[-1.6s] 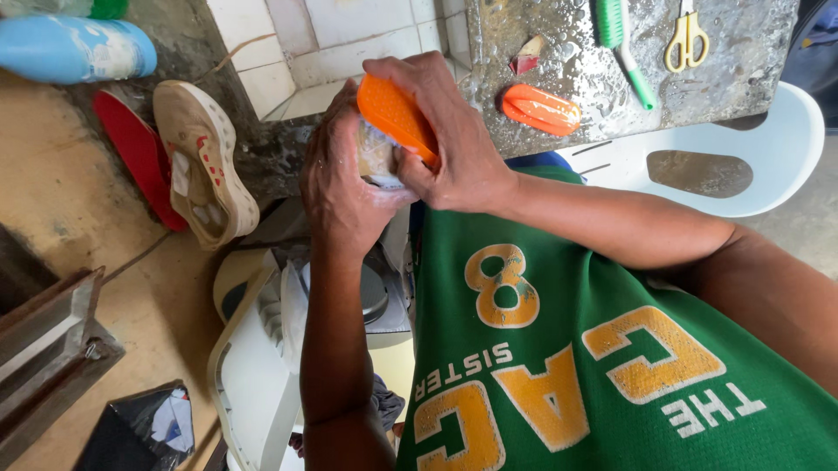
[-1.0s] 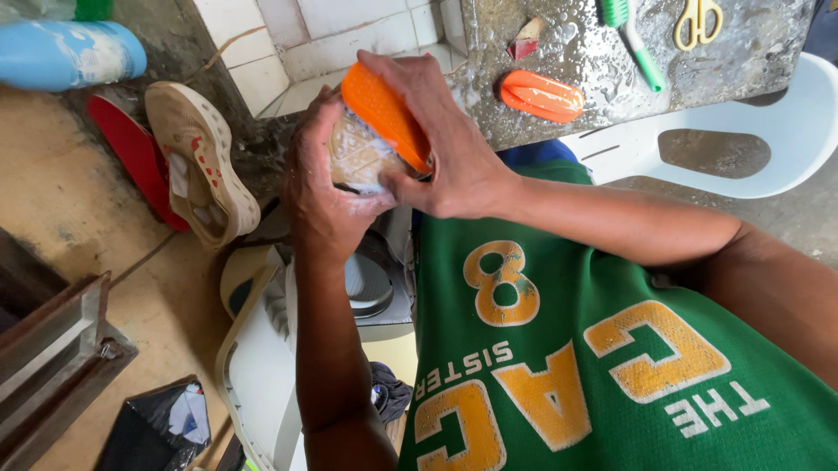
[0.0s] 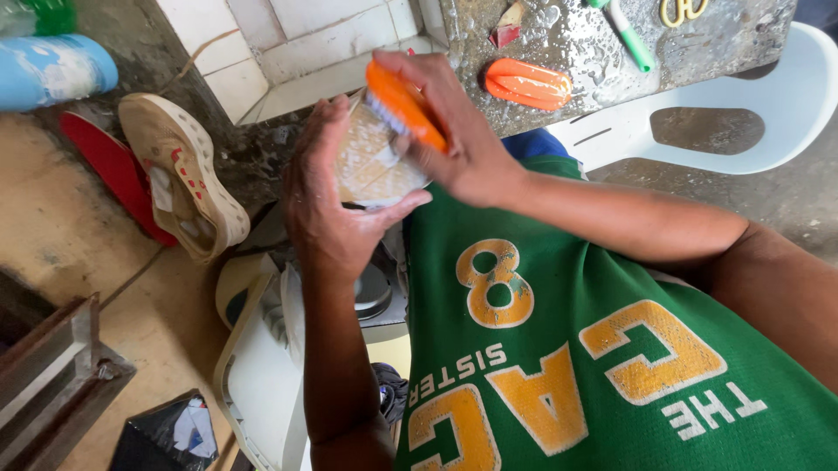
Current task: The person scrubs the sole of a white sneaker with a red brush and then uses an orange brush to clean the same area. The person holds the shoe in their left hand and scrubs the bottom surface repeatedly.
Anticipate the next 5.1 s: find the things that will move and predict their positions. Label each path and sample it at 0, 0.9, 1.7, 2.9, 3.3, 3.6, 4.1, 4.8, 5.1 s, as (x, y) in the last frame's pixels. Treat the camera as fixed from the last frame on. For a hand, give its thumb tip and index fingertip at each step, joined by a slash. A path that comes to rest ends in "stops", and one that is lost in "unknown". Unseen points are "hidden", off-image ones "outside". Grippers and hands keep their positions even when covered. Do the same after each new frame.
white sneaker with tan and red sole: (380, 160) (356, 130) (360, 101) (348, 116) (352, 126) (337, 133) (374, 117) (382, 129) (432, 63)
orange scrub brush with textured back: (405, 107) outside outside (466, 45) (465, 58) (377, 117) outside (333, 15) (310, 135)
left hand: (424, 191)/(336, 114) (372, 202)/(276, 126) (394, 163)/(284, 67) (354, 187)/(272, 80) (368, 195)/(292, 94) (370, 181)/(297, 90) (383, 185)/(303, 78) (392, 191)/(328, 102) (397, 182)/(335, 100)
right hand: (400, 147)/(389, 61) outside outside (471, 21)/(442, 8) (461, 33)/(447, 26) (381, 105)/(376, 97) outside (313, 89)/outside (316, 161)/(289, 78)

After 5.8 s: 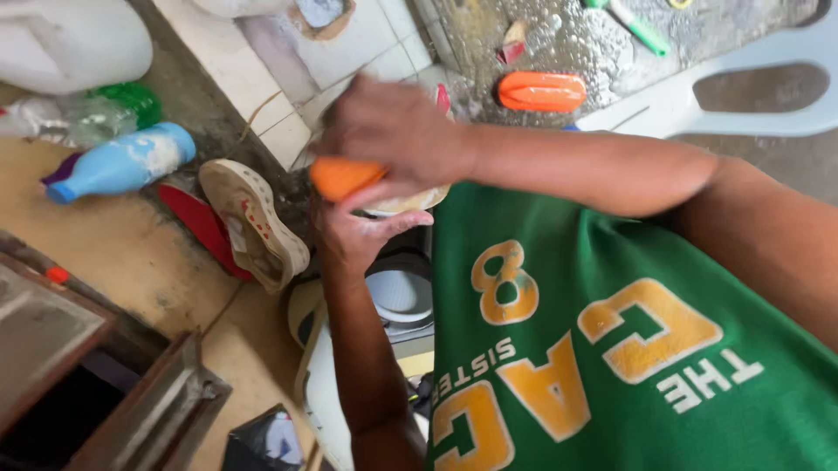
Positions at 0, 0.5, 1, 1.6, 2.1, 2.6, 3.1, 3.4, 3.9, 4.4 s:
white sneaker with tan and red sole: (409, 199) (444, 122) (394, 187) (436, 100) (402, 180) (394, 175) (436, 110) (399, 198) (409, 185) (419, 185)
orange scrub brush with textured back: (348, 174) (348, 186) (363, 137) (348, 187) (378, 124) (357, 104) (327, 207) (348, 158) (375, 139) (369, 140)
left hand: (430, 228)/(373, 159) (425, 229)/(354, 150) (424, 223)/(337, 143) (441, 216)/(353, 125) (436, 212)/(345, 129) (429, 228)/(351, 144) (421, 217)/(371, 162) (428, 217)/(358, 143) (436, 219)/(377, 153) (450, 239)/(412, 165)
right hand: (357, 206)/(338, 146) (348, 225)/(329, 161) (357, 176)/(336, 111) (354, 206)/(337, 143) (347, 200)/(324, 129) (359, 165)/(344, 102) (349, 214)/(319, 163) (349, 201)/(323, 140) (359, 207)/(324, 142) (371, 178)/(343, 113)

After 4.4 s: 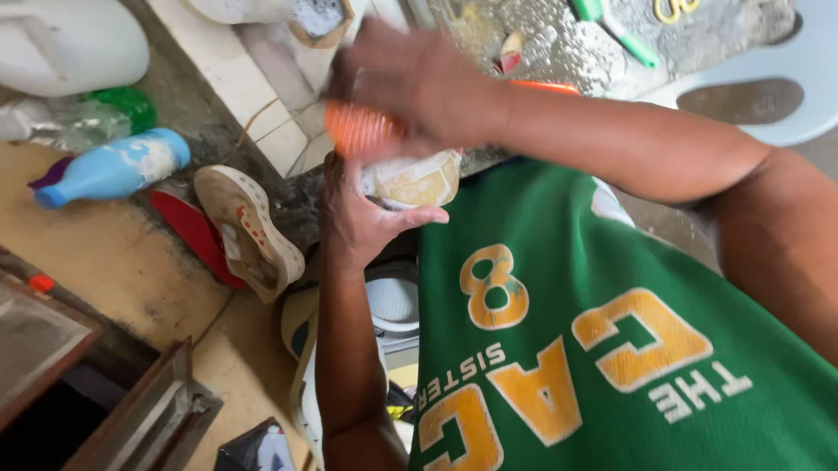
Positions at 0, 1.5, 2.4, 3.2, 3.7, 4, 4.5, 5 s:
white sneaker with tan and red sole: (414, 175) (388, 157) (369, 141) (354, 134) (334, 142) (355, 177) (335, 150) (361, 143)
orange scrub brush with textured back: (361, 127) (356, 70) (437, 121) (396, 154) (364, 159) (326, 121) (370, 139) (416, 126)
left hand: (446, 229)/(407, 155) (400, 215)/(328, 126) (368, 207)/(288, 119) (372, 207)/(286, 128) (374, 212)/(281, 135) (380, 212)/(289, 136) (373, 205)/(276, 137) (378, 204)/(276, 135)
right hand: (365, 165)/(335, 99) (343, 102)/(339, 49) (419, 144)/(426, 100) (393, 198)/(381, 145) (364, 190)/(354, 140) (328, 152)/(325, 103) (375, 171)/(372, 120) (392, 165)/(381, 114)

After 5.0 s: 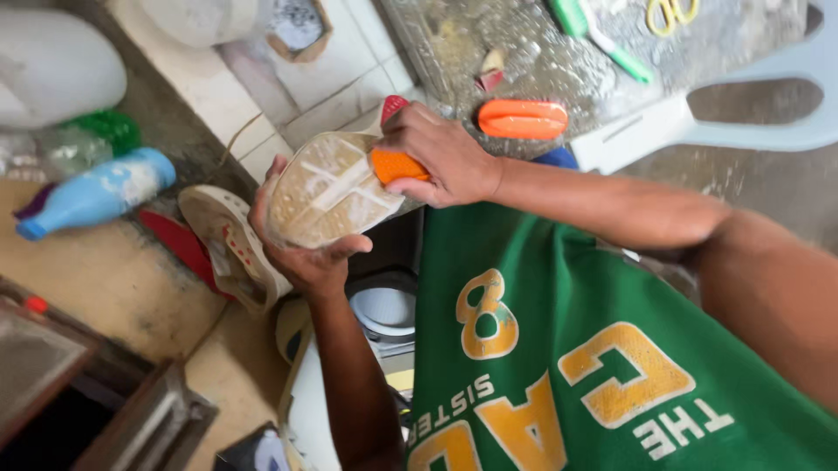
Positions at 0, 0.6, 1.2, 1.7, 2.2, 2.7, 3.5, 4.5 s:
white sneaker with tan and red sole: (343, 183) (341, 187) (353, 226) (351, 211) (344, 208) (360, 203) (363, 207) (361, 212)
orange scrub brush with textured back: (398, 165) (387, 166) (309, 203) (277, 110) (393, 153) (407, 205) (374, 169) (326, 160)
left hand: (363, 246)/(255, 180) (365, 249)/(262, 181) (365, 264)/(276, 212) (365, 269)/(275, 218) (356, 275)/(270, 232) (385, 262)/(284, 211) (391, 248)/(300, 191) (401, 243)/(304, 204)
right hand: (376, 206)/(361, 154) (374, 203)/(362, 157) (310, 229)/(303, 179) (275, 153)/(270, 103) (391, 183)/(386, 141) (396, 231)/(386, 186) (343, 185)/(348, 137) (328, 190)/(329, 139)

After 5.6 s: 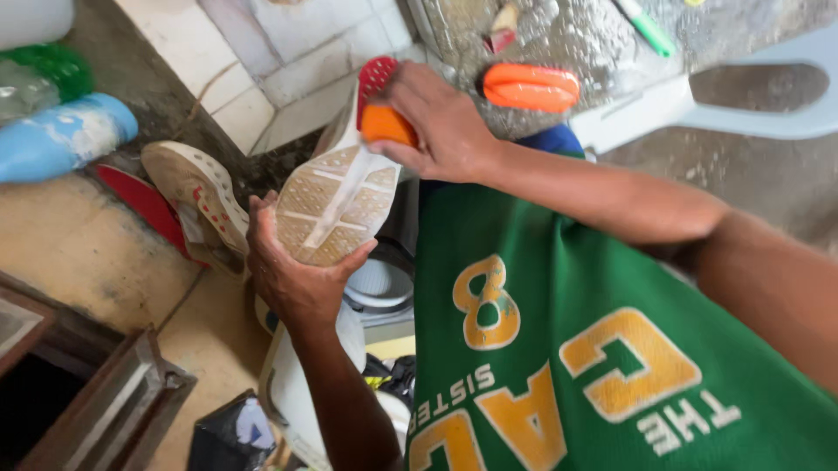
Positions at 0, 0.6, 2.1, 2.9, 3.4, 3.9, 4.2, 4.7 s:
white sneaker with tan and red sole: (348, 186) (338, 193) (345, 211) (347, 213) (337, 215) (351, 217) (338, 217) (341, 220)
orange scrub brush with textured back: (389, 124) (362, 169) (419, 128) (358, 30) (315, 117) (330, 97) (345, 106) (325, 156)
left hand: (376, 241)/(265, 205) (376, 240)/(267, 202) (343, 268)/(303, 232) (341, 278)/(306, 243) (331, 280)/(297, 247) (343, 279)/(306, 245) (328, 269)/(274, 237) (378, 271)/(295, 212)
right hand: (369, 164)/(373, 115) (360, 186)/(359, 136) (404, 158)/(387, 120) (357, 58)/(351, 18) (334, 131)/(304, 99) (328, 120)/(308, 88) (342, 119)/(323, 91) (330, 144)/(312, 122)

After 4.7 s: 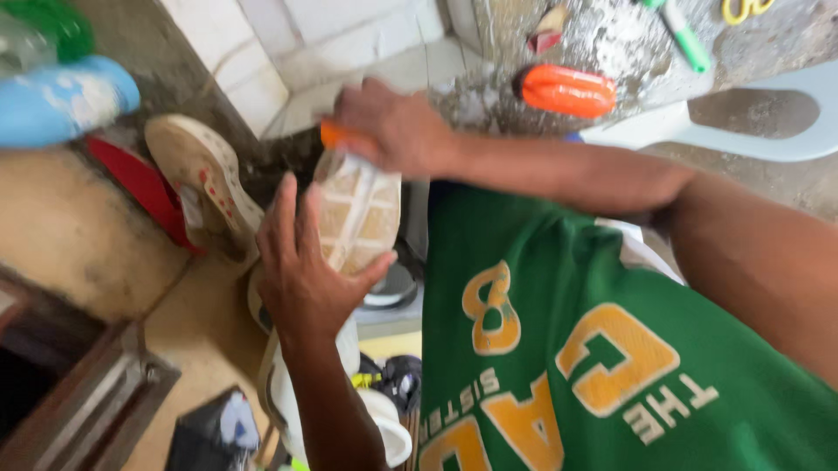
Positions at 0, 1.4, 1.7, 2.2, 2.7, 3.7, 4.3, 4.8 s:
white sneaker with tan and red sole: (357, 199) (345, 190) (348, 182) (343, 190) (345, 191) (352, 190) (364, 194) (361, 187)
orange scrub brush with textured back: (340, 133) (325, 88) (359, 60) (368, 68) (390, 92) (359, 116) (516, 21) (616, 21)
left hand: (390, 255)/(311, 187) (379, 252)/(293, 196) (377, 257)/(295, 204) (371, 263)/(288, 218) (368, 262)/(286, 207) (387, 248)/(296, 194) (363, 240)/(324, 216) (385, 241)/(362, 213)
right hand: (347, 120)/(330, 96) (348, 109)/(335, 96) (366, 89)/(355, 61) (368, 88)/(356, 54) (388, 111)/(375, 82) (367, 156)/(340, 130) (519, 45)/(522, 3) (435, 147)/(431, 165)

